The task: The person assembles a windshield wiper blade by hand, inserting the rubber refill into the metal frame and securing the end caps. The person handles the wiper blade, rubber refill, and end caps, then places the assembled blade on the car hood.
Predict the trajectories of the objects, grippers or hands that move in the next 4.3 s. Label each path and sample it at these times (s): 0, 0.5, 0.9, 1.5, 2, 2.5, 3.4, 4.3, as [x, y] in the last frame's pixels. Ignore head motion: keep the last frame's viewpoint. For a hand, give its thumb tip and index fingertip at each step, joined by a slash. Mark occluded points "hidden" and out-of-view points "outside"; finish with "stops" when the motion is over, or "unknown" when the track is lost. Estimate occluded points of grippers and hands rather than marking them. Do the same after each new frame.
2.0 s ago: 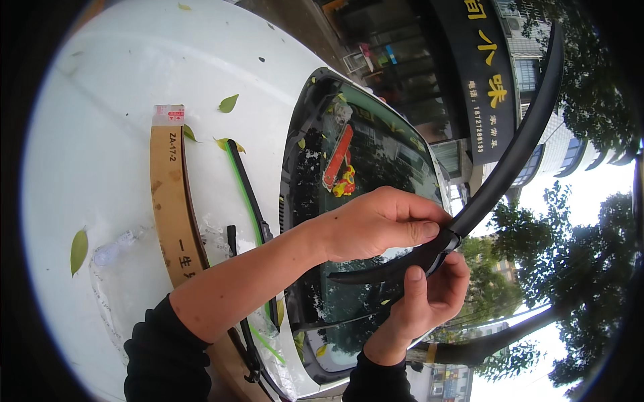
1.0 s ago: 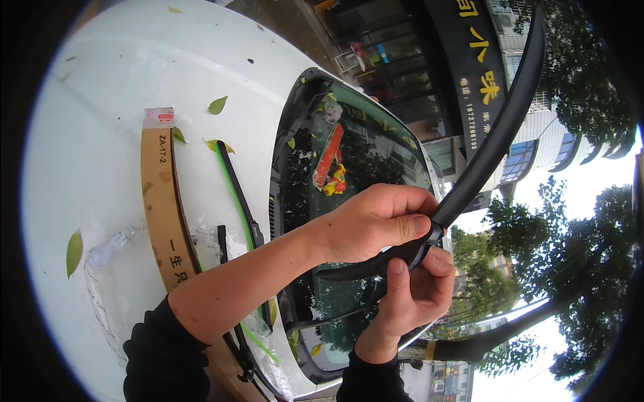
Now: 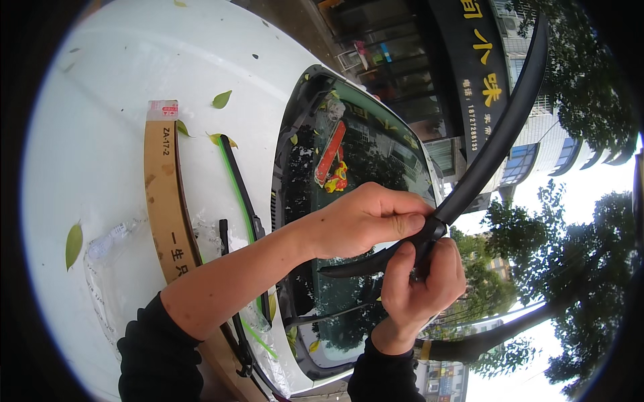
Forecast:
long black wiper blade with covered connector: [432, 229] [434, 230] [432, 228] [420, 226] [409, 223] [397, 220] [404, 233] [407, 232]
left hand: [422, 223]/[434, 227] [421, 219]/[437, 223] [419, 221]/[434, 226] [430, 212]/[427, 219] [419, 201]/[421, 208] [416, 201]/[419, 196] [418, 230]/[411, 182] [424, 230]/[418, 191]
right hand: [409, 243]/[423, 254] [417, 237]/[427, 257] [424, 233]/[427, 256] [397, 245]/[427, 242] [383, 273]/[413, 254] [369, 279]/[367, 257] [365, 277]/[362, 260] [363, 275]/[360, 250]

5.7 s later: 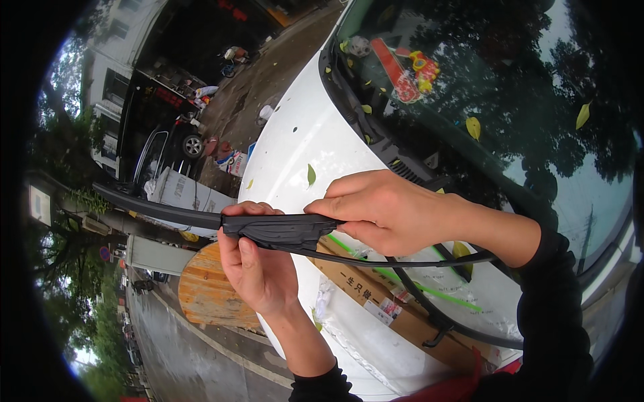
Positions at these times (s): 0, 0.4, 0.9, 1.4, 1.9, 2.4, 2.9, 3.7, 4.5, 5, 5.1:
long black wiper blade with covered connector: [260, 228] [263, 230] [267, 222] [267, 212] [285, 222] [251, 207] stops
black wiper blade with hinged clip: [439, 322] [439, 322] [439, 322] [439, 322] [439, 322] [439, 322] [446, 313] [400, 379] outside outside outside
left hand: [243, 241]/[236, 202] [254, 242]/[242, 197] [322, 247]/[282, 201] [357, 247]/[343, 248] [334, 263]/[336, 260] [398, 325]/[397, 321] [398, 357]/[398, 354] outside/[387, 395] outside outside outside
right hand: [351, 226]/[322, 220] [355, 233]/[320, 214] [342, 221]/[334, 225] [348, 214]/[351, 232] [332, 215]/[339, 230] [367, 217]/[349, 184] [466, 332]/[468, 322] outside/[423, 401] outside outside outside

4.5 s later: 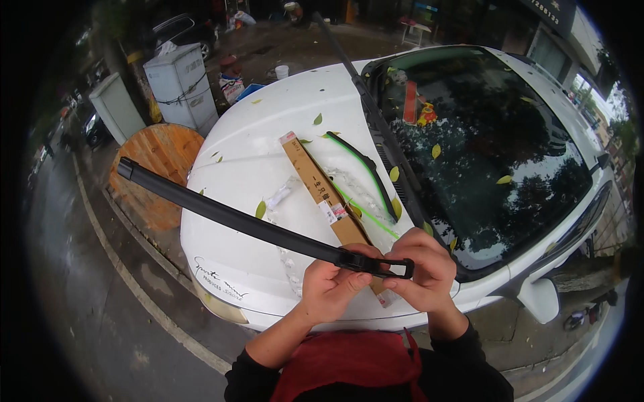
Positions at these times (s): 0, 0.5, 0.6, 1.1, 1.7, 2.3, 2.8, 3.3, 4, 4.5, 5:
long black wiper blade with covered connector: [362, 90] [362, 90] [362, 90] [362, 90] [362, 90] [362, 90] [362, 90] [362, 90] [362, 90] [365, 77] [364, 79]
black wiper blade with hinged clip: [354, 261] [351, 268] [351, 267] [350, 226] [370, 203] [370, 193] [362, 199] [355, 215] [352, 223] stops
left hand: [369, 277]/[374, 256] [367, 282]/[373, 259] [368, 281]/[373, 258] [358, 239]/[367, 224] [368, 219]/[353, 189] [355, 198]/[350, 189] [349, 198]/[348, 187] [346, 220]/[337, 220] [348, 132]/[342, 120] [360, 101]/[351, 84] [353, 99]/[344, 90]
right hand: [382, 283]/[391, 252] [385, 283]/[398, 260] [385, 284]/[397, 259] [380, 261]/[384, 236] [388, 235]/[389, 231] [388, 226]/[391, 215] [393, 228]/[393, 212] [379, 243]/[380, 233] [396, 137]/[404, 119] [365, 102]/[356, 101] [367, 109]/[357, 103]

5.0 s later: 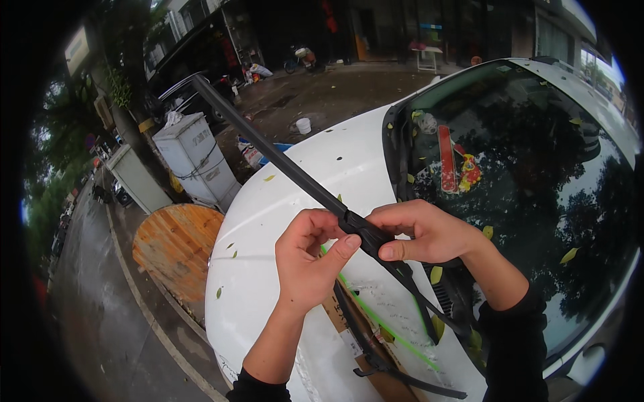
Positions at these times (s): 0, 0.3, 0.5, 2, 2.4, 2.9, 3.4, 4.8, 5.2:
left hand: [356, 240]/[338, 224] [352, 240]/[338, 222] [352, 239]/[338, 222] [329, 226]/[328, 218] [333, 219]/[332, 216] [328, 224]/[329, 218] [334, 220]/[334, 213] [338, 227]/[339, 210] [343, 237]/[335, 207]
right hand: [380, 259]/[364, 240] [367, 261]/[358, 223] [367, 253]/[361, 219] [403, 268]/[396, 240] [403, 275]/[394, 246] [402, 267]/[393, 241] [402, 272]/[393, 245] stops

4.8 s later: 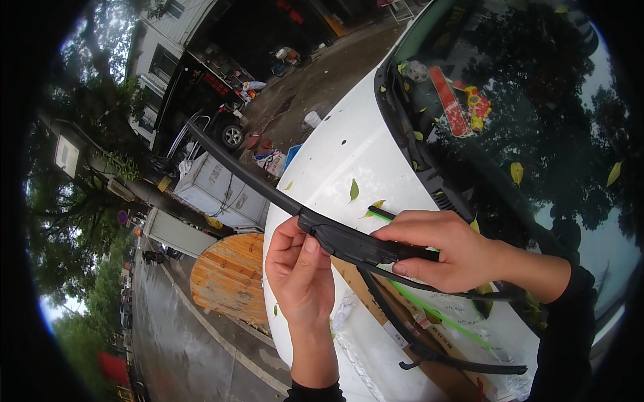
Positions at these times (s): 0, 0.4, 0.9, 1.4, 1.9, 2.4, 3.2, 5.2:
left hand: [306, 240]/[305, 220] [314, 249]/[301, 218] [332, 252]/[287, 215] [332, 252]/[278, 227] [312, 249]/[280, 224] [344, 241]/[326, 226] [295, 230]/[296, 227] [339, 236]/[320, 221]
right hand: [403, 267]/[377, 235] [405, 265]/[376, 234] [411, 262]/[376, 237] [406, 256]/[379, 231] [396, 259]/[378, 233] [398, 257]/[375, 232] [393, 257]/[369, 231] [338, 228]/[307, 211]

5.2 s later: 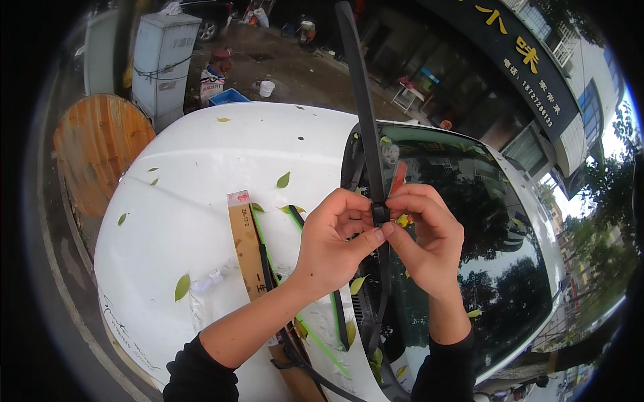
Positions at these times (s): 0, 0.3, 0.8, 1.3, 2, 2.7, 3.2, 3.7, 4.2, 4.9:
long black wiper blade with covered connector: [380, 214] [384, 216] [386, 219] [388, 219] [387, 219] [389, 222] [391, 222] [389, 222] [391, 225] [382, 219]
left hand: [384, 232]/[373, 210] [390, 235]/[377, 208] [390, 235]/[379, 209] [391, 236]/[381, 208] [391, 238]/[379, 209] [375, 242]/[378, 214] [388, 247]/[377, 210] [388, 246]/[377, 210] [386, 249]/[379, 215] [379, 221]/[368, 204]
right hand: [389, 227]/[391, 201] [391, 227]/[395, 205] [396, 229]/[395, 203] [392, 228]/[394, 207] [391, 229]/[394, 209] [391, 231]/[395, 212] [393, 230]/[397, 209] [393, 229]/[398, 209] [395, 238]/[400, 216] [386, 250]/[395, 214]

